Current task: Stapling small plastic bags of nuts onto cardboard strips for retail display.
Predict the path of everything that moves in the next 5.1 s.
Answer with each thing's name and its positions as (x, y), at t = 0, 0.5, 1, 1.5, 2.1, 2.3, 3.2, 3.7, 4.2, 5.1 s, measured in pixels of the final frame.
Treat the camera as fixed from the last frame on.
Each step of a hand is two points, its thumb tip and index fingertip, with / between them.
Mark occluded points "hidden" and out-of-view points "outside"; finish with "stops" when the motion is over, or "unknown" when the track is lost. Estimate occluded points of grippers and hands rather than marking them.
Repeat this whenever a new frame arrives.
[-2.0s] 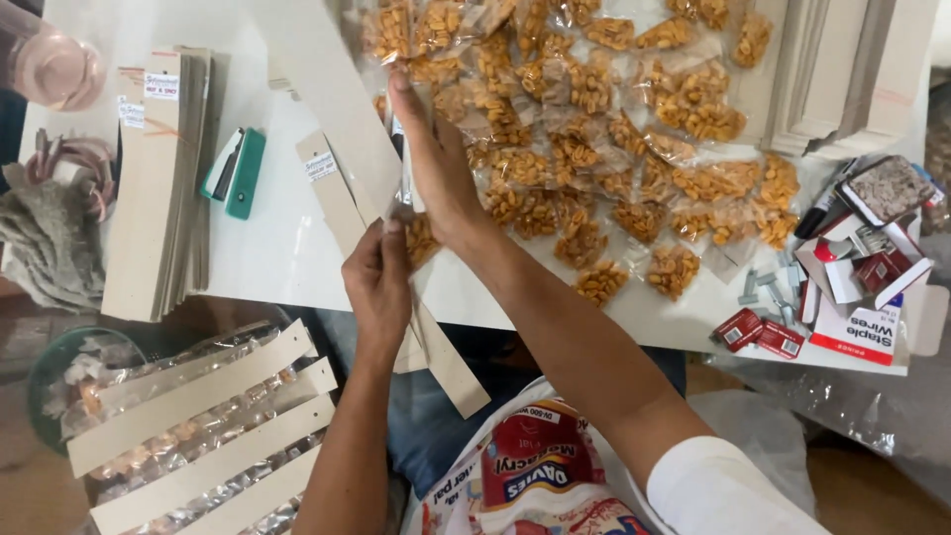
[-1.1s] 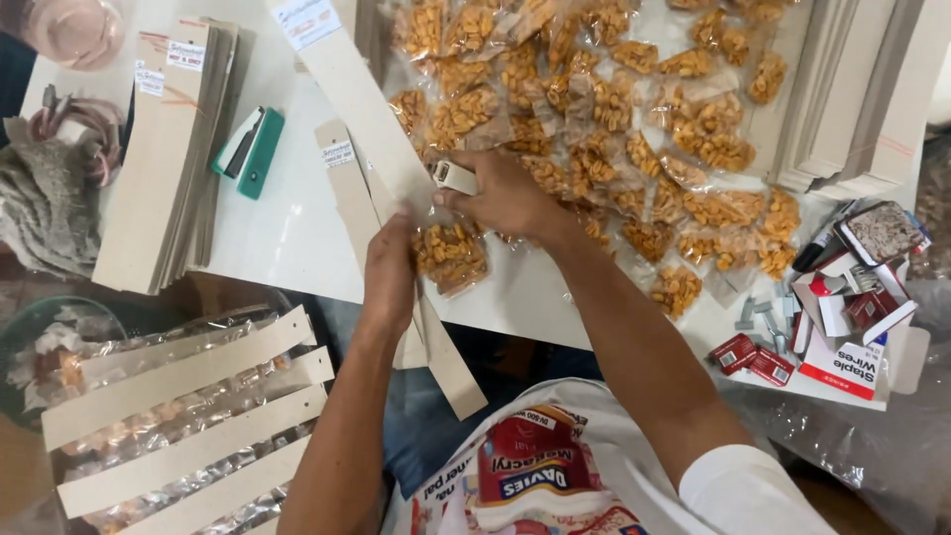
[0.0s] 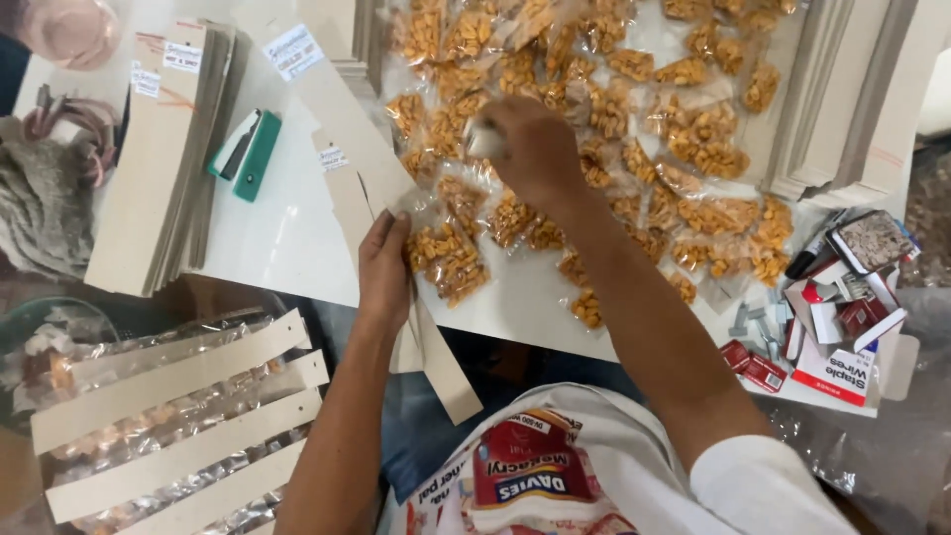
white stapler: (484, 141) (462, 174) (445, 133) (483, 192) (467, 177) (439, 176) (405, 154) (427, 127) (371, 179) (447, 227)
labeled cardboard strip: (357, 146) (379, 138) (380, 134) (351, 163) (326, 177) (351, 160) (375, 175) (311, 183) (327, 188) (302, 225)
small bag of nuts: (458, 275) (462, 279) (461, 283) (449, 290) (441, 297) (441, 295) (454, 297) (444, 299) (441, 314) (447, 304)
small bag of nuts: (473, 166) (444, 221) (446, 240) (422, 248) (401, 250) (410, 250) hidden hidden hidden hidden
small bag of nuts: hidden hidden hidden (455, 210) (447, 204) (459, 214) (427, 261) (385, 245) hidden hidden
small bag of nuts: hidden hidden hidden hidden hidden hidden hidden (394, 118) (397, 246) (353, 250)
left hand: (404, 214)/(415, 207) (404, 208)/(417, 199) (415, 216)/(437, 228) (398, 216)/(387, 216) (368, 224)/(360, 215) (377, 214)/(374, 203) (402, 240)/(416, 259) (348, 217)/(346, 212) (365, 208)/(391, 224) (312, 240)/(309, 227)
right hand: (494, 136)/(488, 112) (452, 194)/(462, 185) (415, 142)/(422, 154) (464, 196)/(487, 175) (455, 202)/(464, 192) (432, 215)/(414, 186) (378, 116)/(379, 122) (432, 143)/(430, 137) (369, 196)/(361, 161) (454, 223)/(452, 211)

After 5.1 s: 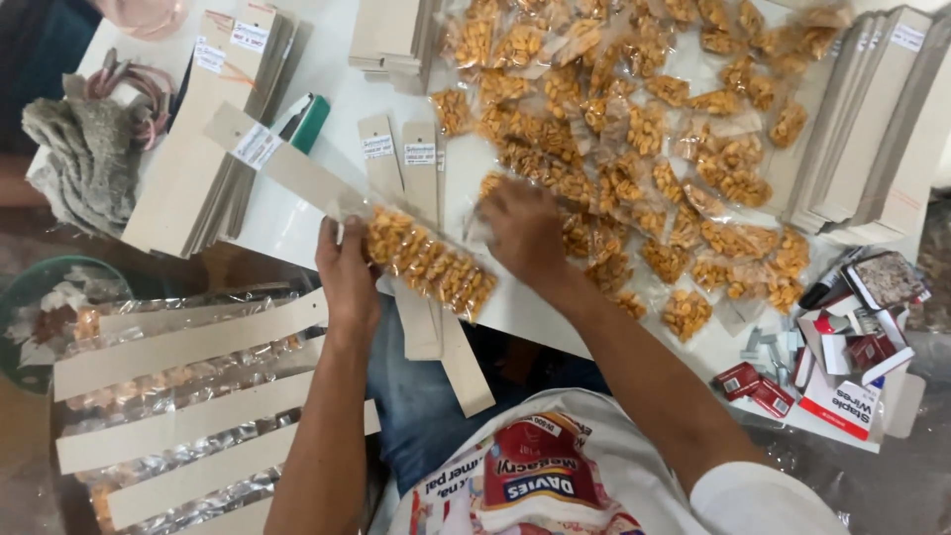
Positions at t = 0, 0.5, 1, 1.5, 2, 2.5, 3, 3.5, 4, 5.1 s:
white stapler: (478, 226) (483, 240) (462, 158) (498, 109) (524, 213) (489, 155) (473, 122) (514, 183) (510, 144) (490, 146)
labeled cardboard strip: (345, 205) (349, 224) (462, 172) (510, 174) (445, 202) (467, 194) (494, 208) (430, 221) (429, 226) (408, 276)
small bag of nuts: (473, 297) (481, 301) (502, 309) (510, 310) (515, 317) (517, 321) (521, 325) (520, 325) (517, 328) hidden
small bag of nuts: (496, 193) (499, 196) (463, 225) (480, 224) (438, 225) hidden hidden hidden hidden hidden
small bag of nuts: hidden hidden hidden hidden (532, 168) (459, 217) (470, 233) (426, 223) hidden hidden
small bag of nuts: hidden hidden hidden hidden hidden (523, 235) (523, 235) (523, 235) (476, 220) (481, 284)
left hand: (353, 220)/(350, 208) (354, 223)/(350, 215) (401, 171)/(439, 169) (455, 197)/(468, 224) (414, 205)/(414, 204) (412, 189)/(431, 181) (448, 207)/(474, 212) (399, 195)/(397, 188) (406, 191)/(409, 181) (436, 267)/(455, 270)
right hand: (485, 222)/(485, 210) (503, 226)/(500, 222) (456, 183)/(460, 165) (483, 91)/(457, 134) (541, 213)/(527, 174) (483, 179)/(476, 169) (457, 91)/(459, 145) (498, 197)/(507, 190) (483, 184)/(489, 186) (464, 151)/(478, 163)

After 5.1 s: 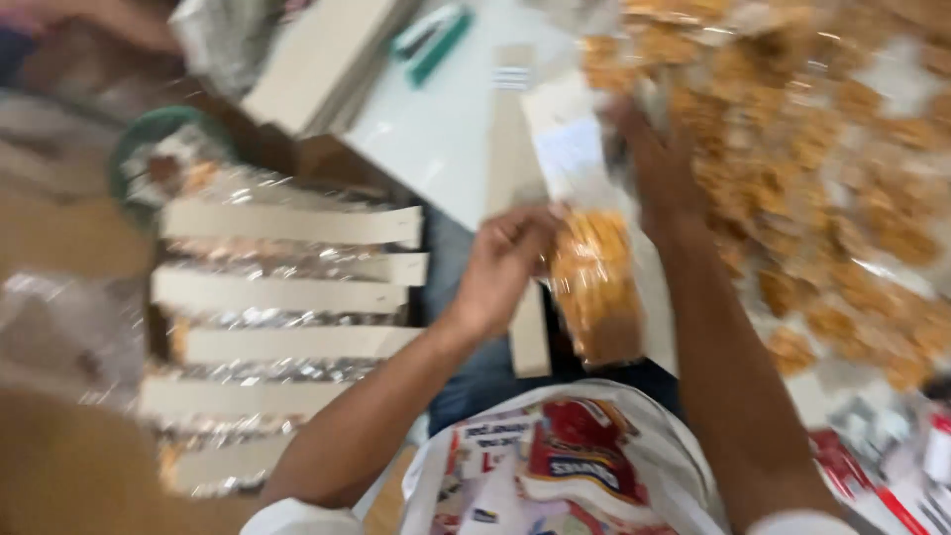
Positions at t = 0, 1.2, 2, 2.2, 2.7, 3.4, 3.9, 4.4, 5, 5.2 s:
white stapler: (642, 107) (695, 121) outside outside (755, 51) (643, 209) (613, 280) (655, 198) (727, 140) (747, 94)
labeled cardboard strip: (582, 208) (436, 298) (432, 334) (431, 343) (429, 367) stops
labeled cardboard strip: (514, 186) (514, 186) (560, 92) (580, 101) (561, 144) (529, 180) (540, 167) (713, 8) outside outside
labeled cardboard strip: hidden (534, 188) (568, 126) (582, 130) (582, 155) (566, 186) stops
small bag of nuts: hidden hidden hidden hidden (610, 216) (610, 216) (593, 245) (589, 231) (600, 210) (596, 198)
left hand: (552, 218)/(570, 227) (392, 281)/(369, 246) (590, 202)/(583, 144) (594, 201)/(588, 142) (560, 219)/(565, 180) (527, 271)/(482, 229) (499, 252)/(482, 256) (585, 164)/(627, 180) (634, 151)/(636, 162) (617, 156)/(622, 158)
right hand: (614, 104)/(618, 123) (673, 114)/(691, 108) outside outside (724, 74)/(751, 25) (663, 200)/(661, 189) (627, 272)/(615, 262) (638, 217)/(655, 177) (670, 146)/(701, 94) (709, 95)/(677, 107)

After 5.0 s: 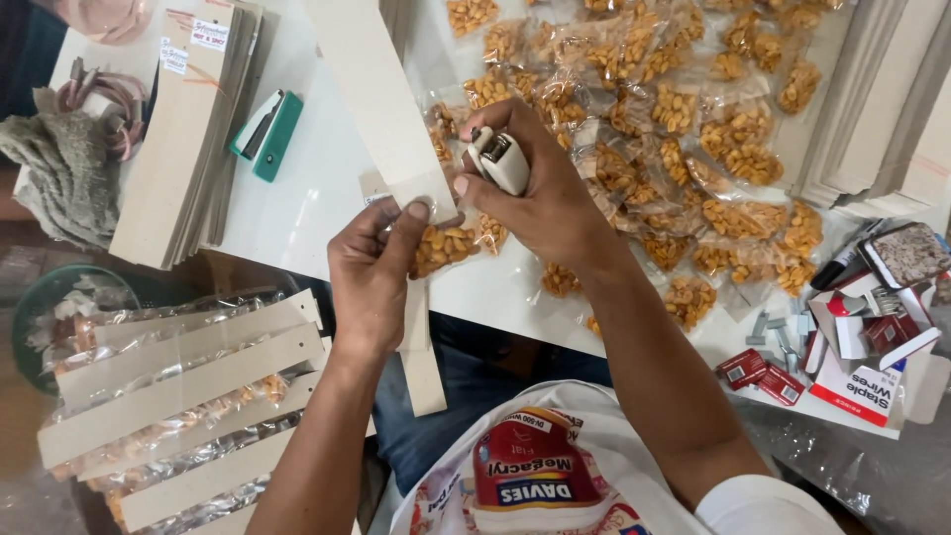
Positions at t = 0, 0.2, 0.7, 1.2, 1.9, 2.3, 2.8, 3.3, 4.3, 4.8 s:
white stapler: (499, 160) (489, 122) (414, 141) (492, 114) (421, 100) (460, 154) (431, 155) (418, 119) (503, 130) (434, 147)
labeled cardboard strip: (369, 82) (373, 77) (329, 67) (281, 90) (316, 58) (254, 90) (336, 87) (332, 81) (337, 139) (355, 120)
small bag of nuts: (441, 247) (437, 236) (419, 246) (394, 223) (418, 236) (405, 250) (421, 248) (427, 250) (442, 271) (447, 270)
small bag of nuts: hidden hidden hidden (445, 181) (419, 223) (403, 237) hidden hidden hidden hidden
small bag of nuts: hidden hidden hidden hidden hidden (452, 125) (407, 229) (427, 238) (428, 250) hidden
small bag of nuts: hidden hidden hidden hidden hidden hidden hidden hidden (436, 163) (428, 240)
left hand: (424, 198)/(433, 205) (414, 205)/(428, 202) (396, 232)/(384, 216) (367, 199)/(382, 197) (400, 206)/(415, 239) (375, 218)/(387, 209) (345, 185)/(393, 176) (409, 219)/(424, 245) (393, 216)/(390, 208) (408, 215)/(428, 219)
right hand: (455, 181)/(458, 130) (447, 138)/(446, 147) (401, 158)/(413, 150) (461, 145)/(455, 129) (395, 77)/(407, 144) (475, 164)/(459, 138) (418, 172)/(423, 158) (394, 92)/(415, 157) (477, 164)/(480, 143) (404, 160)/(417, 155)

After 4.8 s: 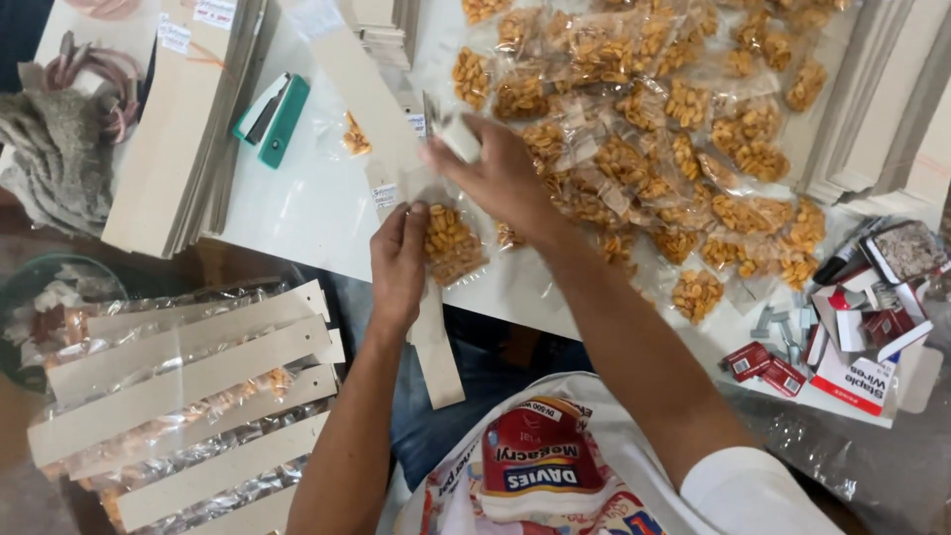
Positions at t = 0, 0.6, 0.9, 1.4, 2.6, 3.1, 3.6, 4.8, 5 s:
white stapler: (453, 137) (485, 146) (494, 139) (459, 122) (495, 108) (557, 140) (564, 167) (602, 142) (554, 135)
labeled cardboard strip: (371, 107) (355, 152) (367, 113) (389, 110) (428, 114) (504, 149) (480, 129) (495, 149) (503, 145)
small bag of nuts: (459, 263) (459, 269) (463, 270) (469, 271) (492, 286) (518, 288) (521, 299) (541, 302) (549, 305)
small bag of nuts: hidden (519, 90) (493, 182) (457, 231) hidden hidden hidden hidden hidden
small bag of nuts: hidden hidden hidden hidden hidden hidden hidden (593, 187) (517, 204)
left hand: (425, 206)/(444, 211) (407, 212)/(391, 206) (414, 199)/(411, 186) (422, 206)/(431, 239) (444, 194)/(464, 225) (482, 213)/(497, 208) (471, 177)/(471, 172) (499, 163)/(483, 154) (513, 163)/(512, 153)
right hand: (424, 150)/(435, 145) (490, 156)/(490, 127) (462, 173)/(460, 153) (434, 107)/(443, 146) (468, 112)/(473, 118) (533, 136)/(539, 147) (537, 166)/(544, 157) (596, 192)/(580, 155) (533, 157)/(531, 131)

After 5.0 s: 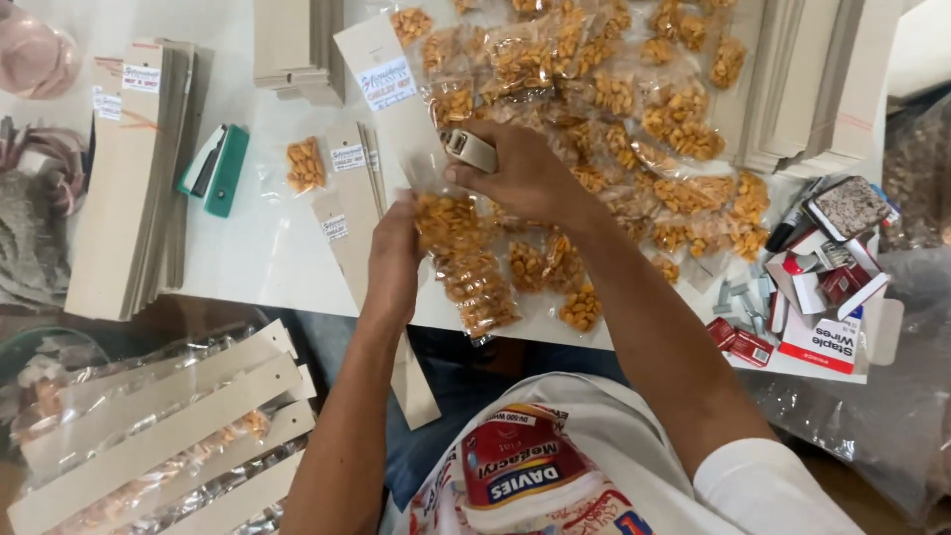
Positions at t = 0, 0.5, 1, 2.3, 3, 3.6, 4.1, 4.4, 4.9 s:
white stapler: (470, 149) (481, 105) (544, 99) (533, 105) (447, 82) (496, 186) (492, 184) (561, 158) (443, 293)
labeled cardboard strip: (419, 166) (462, 181) (412, 186) (420, 211) (438, 219) (166, 429) outside outside (222, 512)
small bag of nuts: (489, 314) (497, 307) (495, 317) (503, 334) (502, 337) hidden hidden hidden hidden
small bag of nuts: (444, 220) (471, 243) (437, 223) hidden hidden hidden hidden hidden hidden
small bag of nuts: hidden hidden hidden (481, 159) (448, 215) (298, 404) hidden hidden hidden
left hand: (425, 184)/(435, 172) (450, 216)/(469, 206) (404, 193)/(384, 186) (392, 192)/(386, 178) (416, 191)/(446, 197) (209, 461)/(241, 447) (295, 482)/(252, 447) (333, 467)/(307, 430) (422, 329)/(374, 291)
right hand: (450, 173)/(449, 147) (469, 78)/(442, 132) (510, 122)/(513, 112) (493, 140)/(496, 113) (421, 72)/(429, 124) (495, 203)/(492, 171) (494, 194)/(499, 167) (526, 156)/(535, 166) (447, 267)/(454, 261)

